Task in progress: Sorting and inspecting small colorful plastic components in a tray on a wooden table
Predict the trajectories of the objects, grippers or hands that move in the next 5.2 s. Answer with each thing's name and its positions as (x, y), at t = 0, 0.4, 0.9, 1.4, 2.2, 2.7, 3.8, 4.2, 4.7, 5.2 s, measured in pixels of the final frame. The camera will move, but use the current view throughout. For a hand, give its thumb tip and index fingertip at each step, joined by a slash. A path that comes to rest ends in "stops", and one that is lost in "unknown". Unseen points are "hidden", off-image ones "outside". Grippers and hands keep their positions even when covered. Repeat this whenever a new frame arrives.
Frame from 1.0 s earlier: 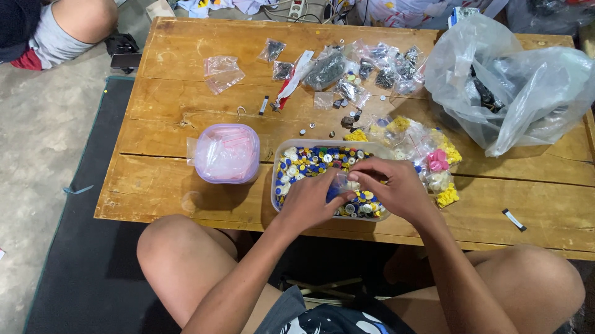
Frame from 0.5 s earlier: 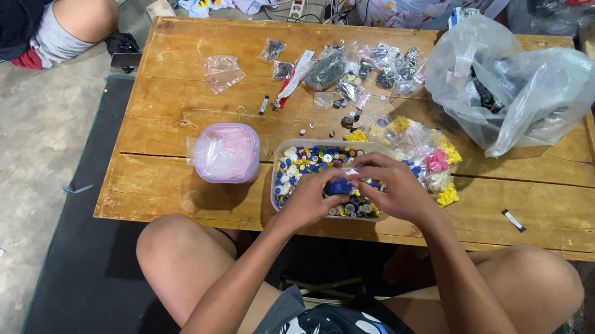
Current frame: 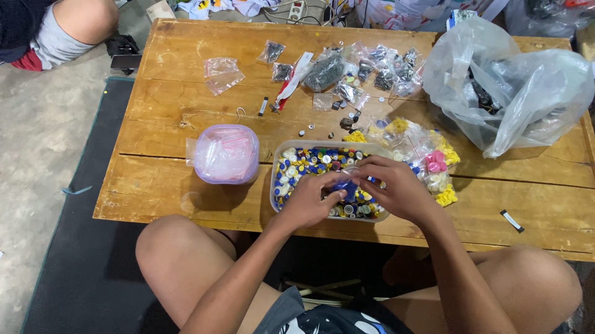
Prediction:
small clear bag of blue plastic pieces: (344, 186) (341, 186) (338, 183) (332, 181) (312, 165) (310, 160) (316, 166) (316, 169) (327, 172) (335, 173)
left hand: (343, 193)/(353, 180) (341, 188)/(347, 181) (353, 198)/(351, 170) (346, 193)/(342, 168) (326, 159)/(323, 151) (327, 156)/(309, 142) (333, 161)/(320, 149) (335, 164)/(322, 152) (342, 174)/(327, 156) (344, 182)/(335, 166)
right hand: (357, 181)/(349, 178) (356, 180)/(346, 177) (350, 184)/(345, 182) (351, 172)/(344, 165) (353, 196)/(346, 191) (336, 191)/(325, 179) (365, 175)/(351, 166) (360, 174)/(350, 168) (360, 167)/(353, 161) (355, 163)/(347, 155)

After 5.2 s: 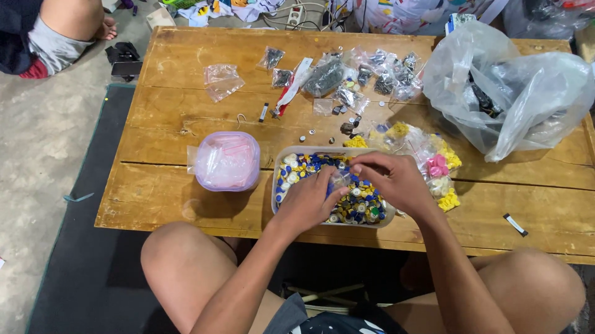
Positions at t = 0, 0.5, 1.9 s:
right hand: (357, 169)/(348, 162) (352, 180)/(346, 174) (352, 178)/(349, 160)

